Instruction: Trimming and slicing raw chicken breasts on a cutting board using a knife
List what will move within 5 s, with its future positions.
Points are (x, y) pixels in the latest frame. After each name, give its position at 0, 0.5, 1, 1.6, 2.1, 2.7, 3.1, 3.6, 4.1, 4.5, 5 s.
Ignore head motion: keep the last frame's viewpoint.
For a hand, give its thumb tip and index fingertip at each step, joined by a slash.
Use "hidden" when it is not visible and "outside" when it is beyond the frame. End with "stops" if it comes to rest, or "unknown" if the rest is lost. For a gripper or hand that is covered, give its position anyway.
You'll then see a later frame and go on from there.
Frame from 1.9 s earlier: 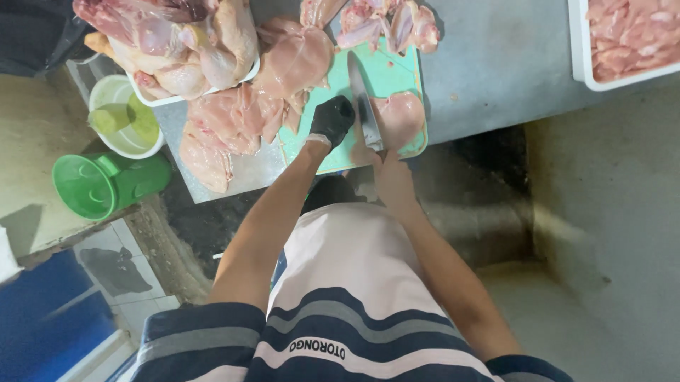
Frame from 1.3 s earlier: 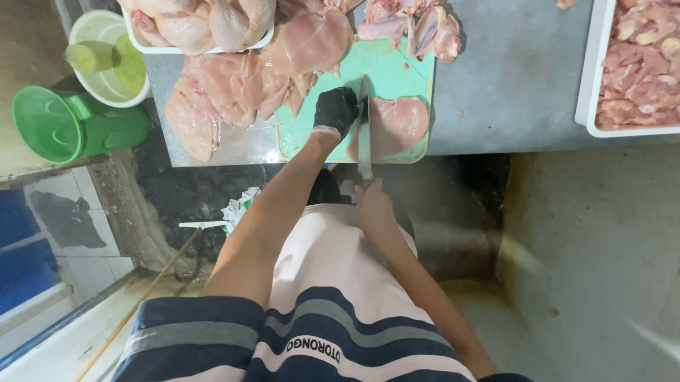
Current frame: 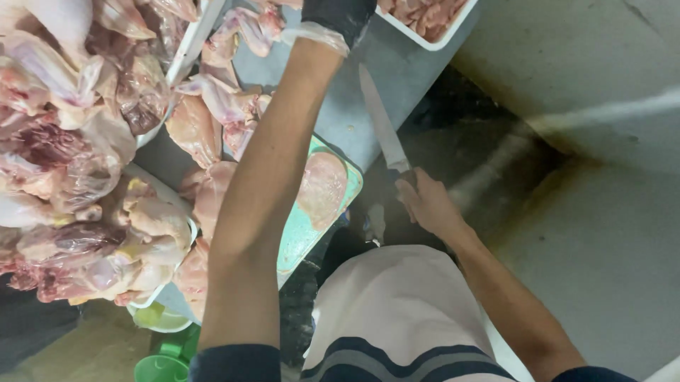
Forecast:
large kitchen knife: (386, 133) (372, 126) (375, 158) (352, 205) (333, 189) (329, 204) (321, 200) (332, 230) (377, 218) (399, 196) (380, 195)
thin chicken breast fillet: (322, 188) (327, 194) (319, 187) (323, 181) (326, 173) (323, 176) (327, 176) (324, 183) (313, 198) (333, 190) hidden
left hand: (376, 30)/(388, 5) (341, 175)/(340, 160) (316, 189)/(303, 188) (320, 187)/(308, 166) (324, 190)/(306, 164) (325, 191)/(302, 165) (325, 191)/(301, 166) (312, 178)/(287, 159) (305, 175)/(286, 149) (342, 174)/(328, 157) (237, 158)/(200, 142)
right hand: (402, 184)/(404, 184) (391, 169)/(397, 182) (396, 206)/(399, 219) (375, 234)/(386, 244) (351, 222)/(359, 239) (345, 230)/(357, 235) (337, 221)/(348, 235) (351, 256)/(362, 263) (393, 252)/(402, 256) (415, 231)/(422, 245) (402, 226)/(418, 238)

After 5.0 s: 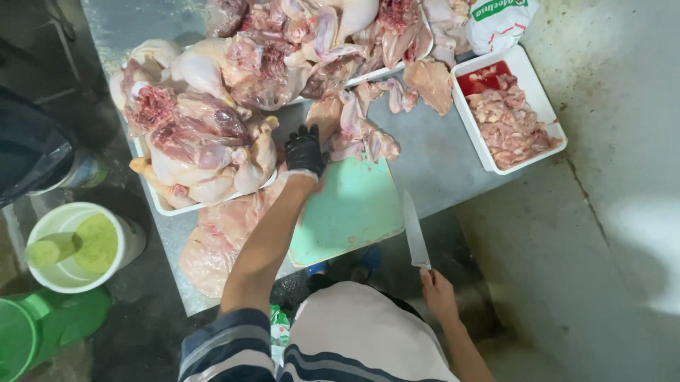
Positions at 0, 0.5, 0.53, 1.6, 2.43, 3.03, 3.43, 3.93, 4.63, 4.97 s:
large kitchen knife: (416, 240) (426, 236) (426, 234) (430, 224) (460, 216) (456, 207) (444, 211) (425, 215) (410, 230) (404, 229)
thick boneless chicken breast: hidden hidden hidden hidden hidden hidden hidden (380, 185) (366, 199) (367, 195)
tapered bone-in chicken breast: (324, 115) (326, 108) (324, 108) (331, 136) hidden hidden hidden (336, 137) stops
left hand: (327, 153)/(314, 125) (334, 110)/(314, 97) (332, 113)/(313, 99) (323, 137)/(308, 118) (415, 33)/(395, 27) unknown
right hand: (422, 271)/(428, 289) (436, 267)/(439, 282) (437, 265)/(440, 281) (440, 260)/(437, 276) (466, 247)/(463, 261) (462, 241)/(460, 254) (453, 244)/(452, 259) (440, 248)/(441, 260) (423, 256)/(434, 258) (418, 259)/(428, 273)

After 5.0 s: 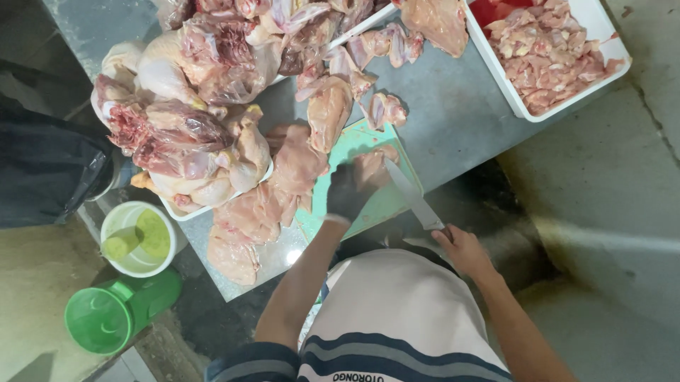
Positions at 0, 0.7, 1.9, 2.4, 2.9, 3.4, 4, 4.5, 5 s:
large kitchen knife: (416, 202) (406, 186) (405, 203) (406, 220) (384, 205) (378, 214) (451, 181) (406, 181) (411, 194)
thick boneless chicken breast: (373, 169) (366, 169) (367, 161) (363, 169) (365, 164) (356, 171) (344, 167) stops
small chicken tenderloin strip: hidden hidden (344, 166) (334, 166) (334, 162) (322, 162) (385, 162) (376, 165) (372, 155)
left hand: (373, 182)/(359, 172) (361, 158)/(353, 154) (352, 159)/(345, 154) (336, 150)/(328, 147) (335, 148)/(334, 151) (328, 148)/(326, 148) (392, 160)/(384, 154) (385, 165)/(378, 161) (376, 156)/(363, 130)
right hand: (433, 233)/(447, 245) (428, 212)/(436, 228) (420, 213)/(436, 227) (430, 231)/(448, 244) (402, 220)/(413, 232) (408, 229)/(413, 237) (462, 214)/(474, 230) (418, 215)/(429, 225) (428, 228)/(440, 236)

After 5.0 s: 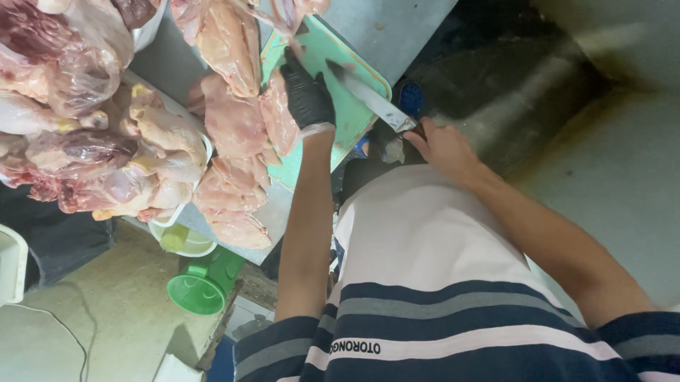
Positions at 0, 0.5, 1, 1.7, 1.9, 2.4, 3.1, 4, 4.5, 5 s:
large kitchen knife: (376, 102) (450, 34) (416, 71) (366, 83) (359, 79) (365, 98) (380, 123) (372, 109) (402, 88) (373, 74)
thick boneless chicken breast: (279, 115) (279, 115) (279, 115) (279, 115) (279, 115) (279, 115) (279, 115) (282, 101) (341, 88) (348, 87)
small chicken tenderloin strip: (318, 71) (306, 62) (305, 63) (324, 63) (324, 61) (332, 74) (331, 70) hidden hidden hidden
left hand: (319, 73)/(286, 50) (365, 8)/outside (341, 55)/(312, 28) (338, 70)/(311, 51) (339, 69)/(310, 49) (343, 74)/(311, 56) (326, 76)/(316, 51) (293, 107)/(276, 83) (353, 97)/(350, 70) (364, 99)/(355, 69)
right hand: (408, 135)/(428, 135) (457, 93)/(467, 115) (435, 116)/(447, 127) (398, 116)/(417, 126) (388, 113)/(405, 122) (387, 129)/(401, 139) (410, 148)/(422, 147) (409, 135)/(428, 144) (429, 117)/(443, 130) (384, 88)/(398, 100)

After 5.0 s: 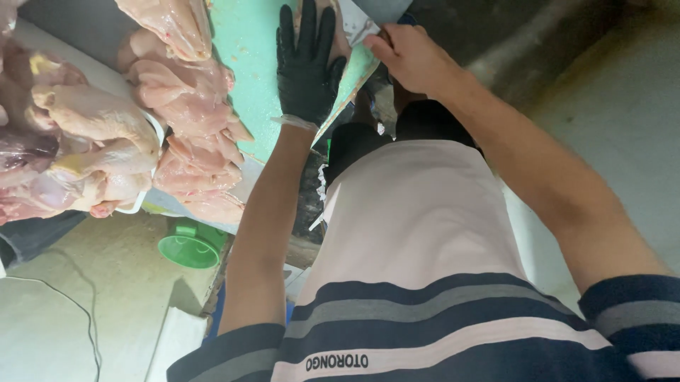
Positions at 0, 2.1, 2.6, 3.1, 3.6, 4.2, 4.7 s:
large kitchen knife: (356, 21) (372, 125) (309, 59) (347, 103) (381, 18) (363, 55) (355, 84)
thick boneless chicken breast: (323, 40) (307, 52) (307, 52) (307, 52) (317, 28) (316, 36) (315, 42)
thin chicken slice: hidden (250, 11) (240, 46) (144, 92) (175, 90) stops
left hand: (346, 55)/(332, 13) (253, 29)/(256, 7) (228, 59)/(224, 46) (171, 109)/(130, 98) (343, 48)/(335, 1) (343, 56)/(338, 7) (348, 61)/(338, 9)
right hand: (371, 41)/(390, 57) (411, 145)/(428, 147) (340, 92)/(365, 99) (387, 133)/(403, 122) (417, 65)/(429, 84) (388, 75)/(408, 92) (380, 96)/(398, 91)

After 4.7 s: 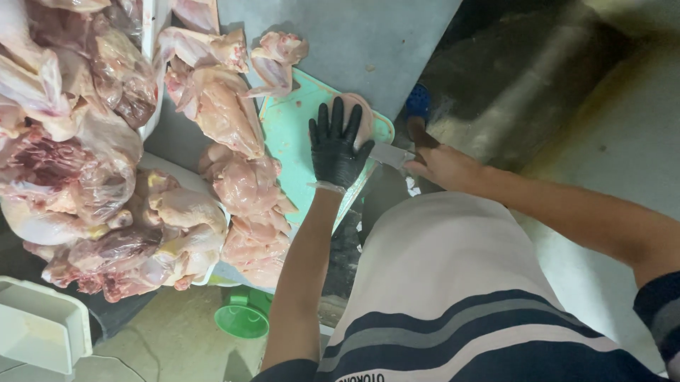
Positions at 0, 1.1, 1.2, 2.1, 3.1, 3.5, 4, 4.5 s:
large kitchen knife: (382, 154) (384, 215) (377, 227) (379, 166) (381, 113) (361, 123) (359, 143) (378, 173)
thin chicken slice: hidden hidden (322, 116) (231, 180) (249, 175) stops
left hand: (374, 138)/(361, 103) (351, 130)/(346, 95) (320, 130)/(316, 103) (226, 180)/(191, 179) (371, 132)/(362, 101) (371, 133)/(360, 101) (376, 139)/(362, 103) (382, 139)/(361, 100)
right hand: (405, 161)/(420, 154) (415, 228)/(429, 229) (416, 237)/(431, 234) (407, 193)/(421, 188) (409, 133)/(429, 149) (390, 137)/(408, 145) (387, 155)/(406, 154) (399, 188)/(417, 191)

